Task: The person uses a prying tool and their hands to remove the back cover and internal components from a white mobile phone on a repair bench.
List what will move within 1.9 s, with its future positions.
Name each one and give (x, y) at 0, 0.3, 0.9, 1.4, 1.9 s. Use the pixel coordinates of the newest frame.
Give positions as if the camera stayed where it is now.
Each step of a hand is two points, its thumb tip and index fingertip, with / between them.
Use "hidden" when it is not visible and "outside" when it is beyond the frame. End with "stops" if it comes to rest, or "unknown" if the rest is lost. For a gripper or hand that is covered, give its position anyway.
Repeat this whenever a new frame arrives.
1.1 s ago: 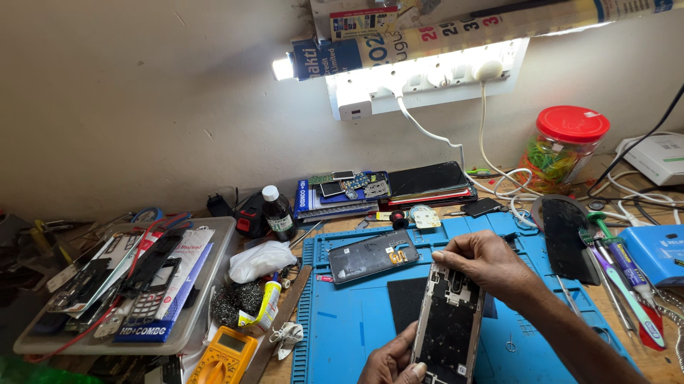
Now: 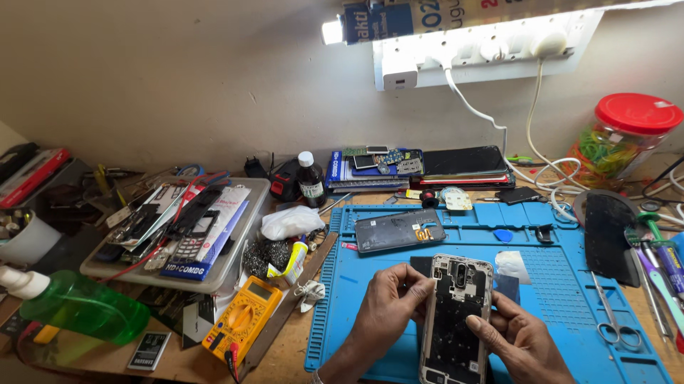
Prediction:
white phone with exposed internals: (456, 320) (455, 323) (606, 329) outside (574, 327)
black rectangular pad: (421, 267) (421, 267) (421, 267) (510, 316) (482, 320)
left hand: (436, 283)/(432, 292) (429, 286)/(420, 292) (409, 306)/(442, 285) (464, 352)/(462, 290) (451, 313)/(447, 279)
right hand: (474, 318)/(471, 292) (471, 322)/(468, 298) (639, 316)/(609, 299) outside (594, 302)/(570, 283)

